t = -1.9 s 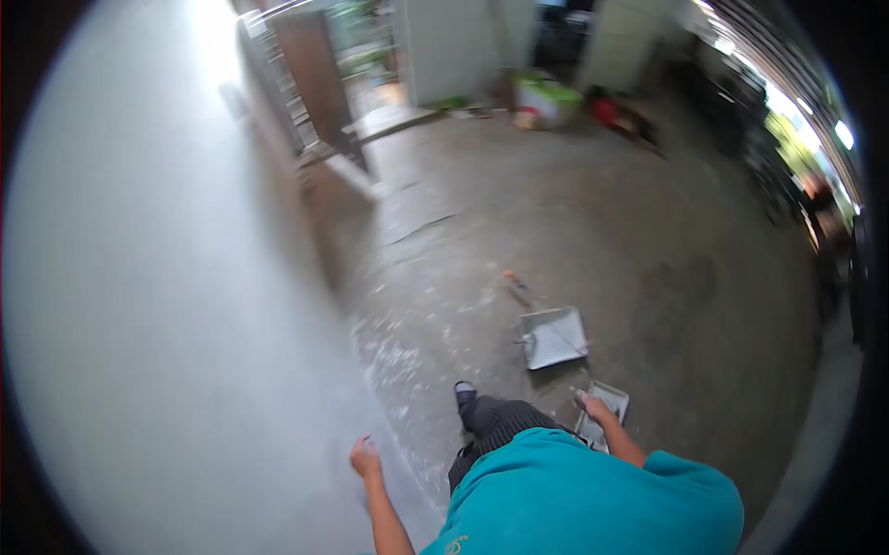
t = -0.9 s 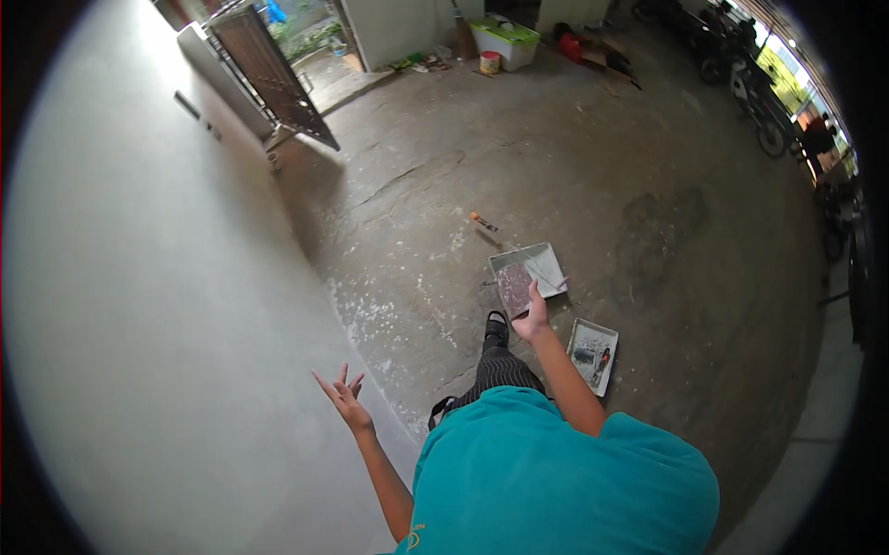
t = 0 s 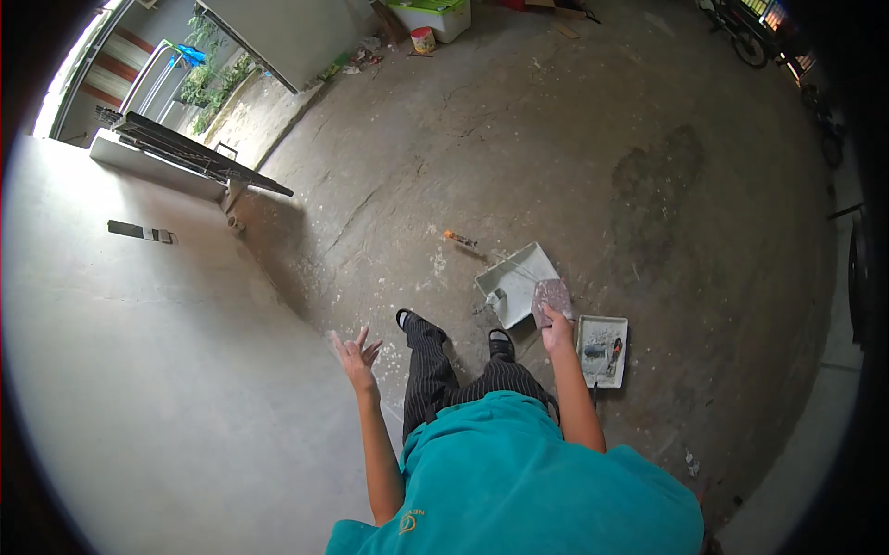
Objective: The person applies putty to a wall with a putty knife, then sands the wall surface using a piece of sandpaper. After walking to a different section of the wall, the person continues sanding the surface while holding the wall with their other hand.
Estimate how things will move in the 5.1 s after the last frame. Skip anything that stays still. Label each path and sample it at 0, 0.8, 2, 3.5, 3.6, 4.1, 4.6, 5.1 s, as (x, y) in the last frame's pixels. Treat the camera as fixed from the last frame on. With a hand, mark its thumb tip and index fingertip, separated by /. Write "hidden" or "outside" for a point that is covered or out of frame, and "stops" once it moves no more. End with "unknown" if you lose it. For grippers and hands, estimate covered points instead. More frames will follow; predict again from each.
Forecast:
worn purple-brown sandpaper: (551, 301) (276, 233) (181, 234) (186, 162) (187, 162) (185, 160) (188, 162) (185, 182)
left hand: (348, 340)/(334, 332) (278, 253)/(284, 250) (185, 240)/(192, 246) (153, 234)/(157, 233) (154, 236)/(158, 236) (153, 233)/(157, 233) (162, 224)/(166, 226) (164, 202)/(168, 202)
right hand: (544, 306)/(552, 292) (275, 238)/(274, 237) (177, 229)/(180, 233) (184, 161)/(186, 165) (185, 161)/(188, 164) (183, 159)/(186, 163) (186, 161)/(189, 163) (182, 177)/(189, 180)

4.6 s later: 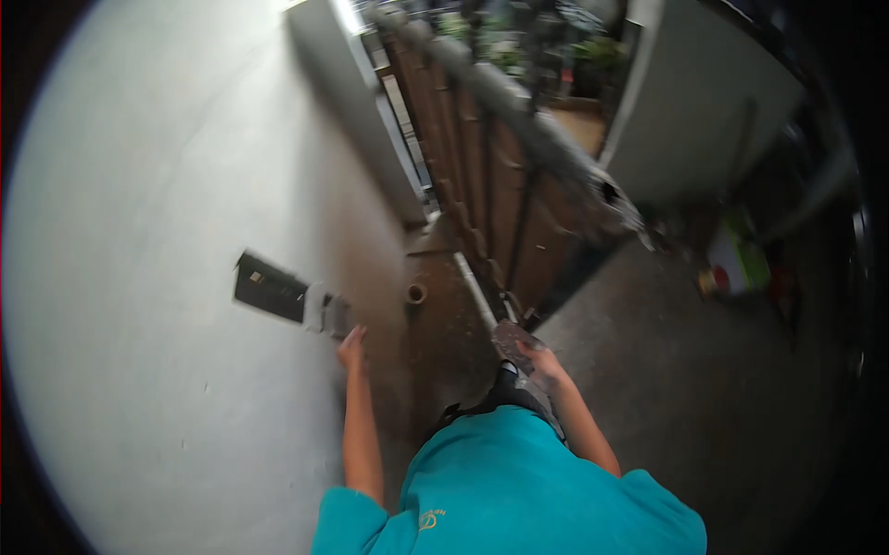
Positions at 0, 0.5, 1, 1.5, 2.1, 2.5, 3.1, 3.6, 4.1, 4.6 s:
worn purple-brown sandpaper: (515, 344) (518, 443) (560, 475) (603, 479) (480, 511) outside (298, 496) (307, 402) (309, 531) (301, 375)
left hand: (358, 327)/(359, 327) (429, 393)/(430, 385) (466, 447)/(470, 430) (484, 503)/(478, 486) outside outside outside stops
right hand: (518, 344)/(511, 335) (525, 444)/(518, 429) (569, 476)/(554, 463) (612, 475)/(596, 469) (484, 516)/(471, 498) outside/(354, 550) (292, 505)/(293, 482) (301, 407)/(312, 398) (307, 538)/(304, 516) (290, 379)/(301, 358)

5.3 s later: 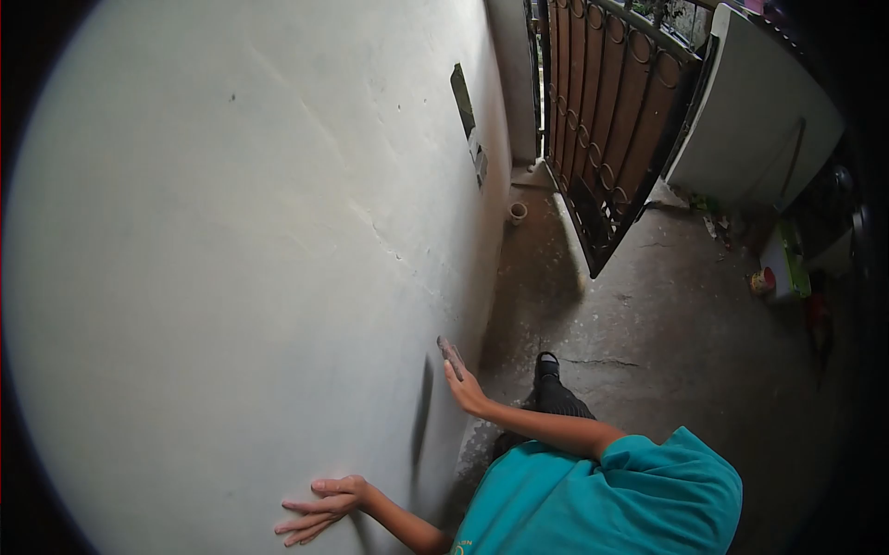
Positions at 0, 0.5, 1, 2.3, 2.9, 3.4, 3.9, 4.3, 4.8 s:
worn purple-brown sandpaper: (450, 355) (443, 216) (481, 142) (436, 246) (388, 283) (473, 347) (398, 515) outside (364, 472)
left hand: (313, 492)/(278, 503) (316, 481)/(280, 502) (318, 475)/(283, 496) (309, 552)/outside unknown
right hand: (447, 361)/(447, 339) (435, 222)/(442, 203) (478, 139)/(479, 146) (429, 240)/(435, 239) (382, 298)/(389, 270) (465, 347)/(461, 332) (395, 525)/(388, 500) outside/(336, 538) (354, 483)/(364, 444)

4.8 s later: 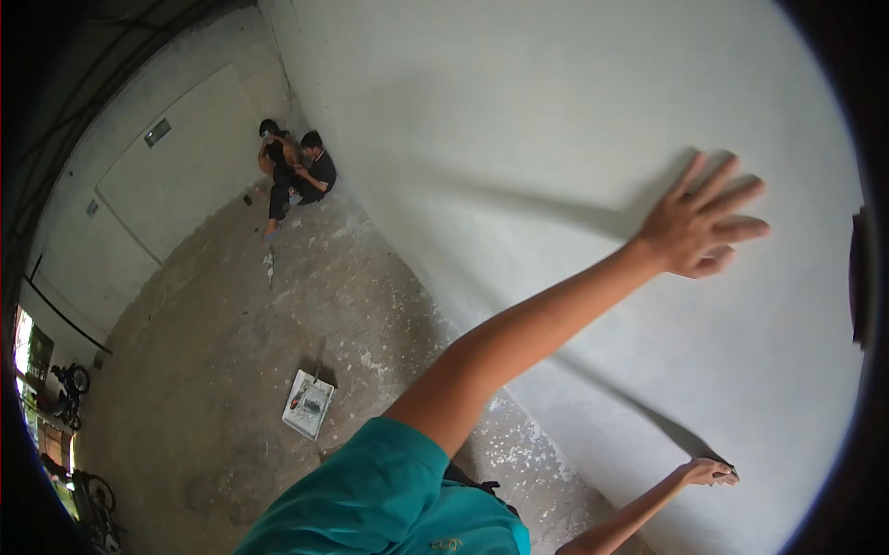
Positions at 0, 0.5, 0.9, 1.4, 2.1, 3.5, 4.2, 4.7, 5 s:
worn purple-brown sandpaper: (721, 469) (694, 484) (690, 463) (381, 539) (288, 552) outside (124, 486) (99, 439) (97, 426)
left hand: (724, 253)/(764, 230) (675, 280)/(684, 242) (627, 283)/(635, 251) (649, 467)/(671, 463) outside outside (123, 493)/(126, 497) (97, 446)/(100, 446) (95, 430)/(97, 432)
right hand: (730, 468)/(733, 479) (696, 481)/(706, 486) (691, 465)/(694, 475) (389, 546)/(392, 535) (281, 547)/(281, 551) outside (119, 484)/(127, 489) (94, 439)/(101, 442) (97, 427)/(100, 427)

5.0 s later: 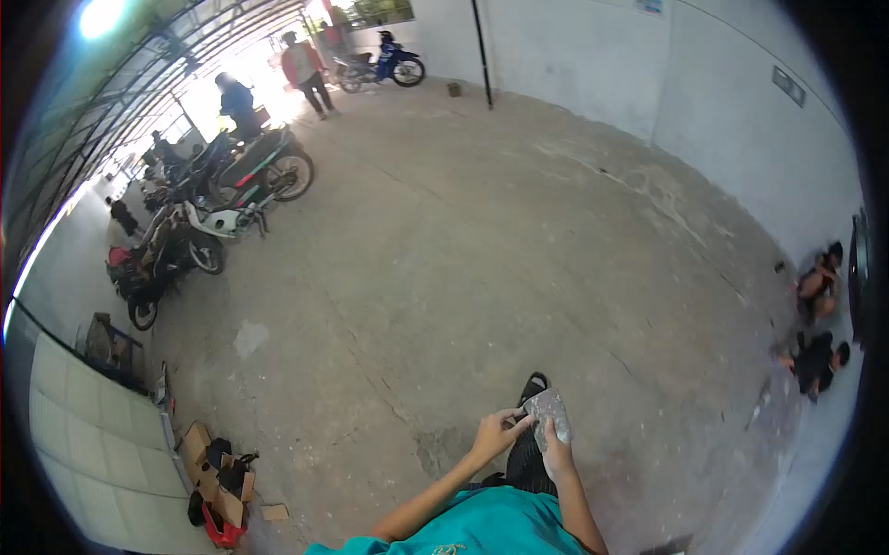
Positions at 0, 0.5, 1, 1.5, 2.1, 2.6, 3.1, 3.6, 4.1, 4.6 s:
worn purple-brown sandpaper: (549, 418) (547, 229) (532, 153) (534, 109) (510, 76) (506, 57) (477, 53) (473, 47) (476, 43) (454, 41)
left hand: (528, 420)/(520, 410) (517, 231)/(514, 233) (521, 152)/(524, 151) (516, 103)/(518, 111) (502, 73)/(503, 76) (499, 58)/(497, 62) (469, 52)/(470, 56) (467, 47)/(466, 49) (471, 44)/(474, 47) (452, 44)/(453, 46)
right hand: (547, 422)/(543, 412) (553, 225)/(542, 233) (538, 144)/(534, 159) (539, 105)/(535, 110) (514, 77)/(510, 80) (504, 55)/(504, 59) (476, 51)/(475, 54) (474, 47)/(473, 50) (476, 41)/(474, 43) (452, 38)/(453, 40)

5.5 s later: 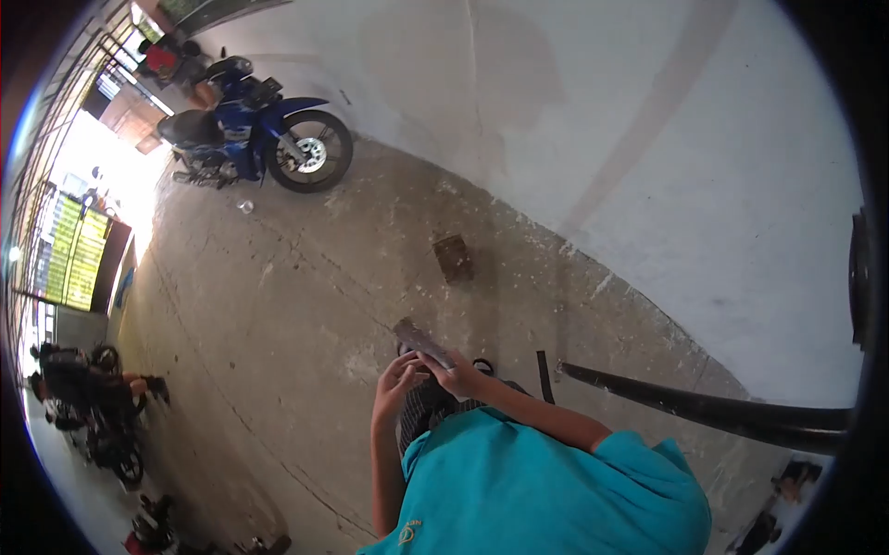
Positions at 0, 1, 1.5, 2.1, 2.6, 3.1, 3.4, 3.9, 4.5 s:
worn purple-brown sandpaper: (422, 344) (446, 215) (455, 246) (463, 282) (472, 319) (535, 302) (586, 307) (567, 313) (493, 288)
left hand: (409, 366)/(412, 353) (312, 165)/(322, 167) (329, 151)/(338, 156) (353, 152)/(362, 158) (394, 147)/(401, 153) (424, 155)/(425, 161) (472, 162)/(470, 166) (453, 157)/(453, 164) (329, 180)/(337, 185)
right hand: (424, 359)/(417, 353) (438, 214)/(444, 211) (445, 241)/(451, 250) (454, 278)/(462, 283) (468, 309)/(476, 311) (533, 294)/(536, 299) (583, 299)/(582, 305) (563, 305)/(564, 309) (486, 281)/(494, 282)

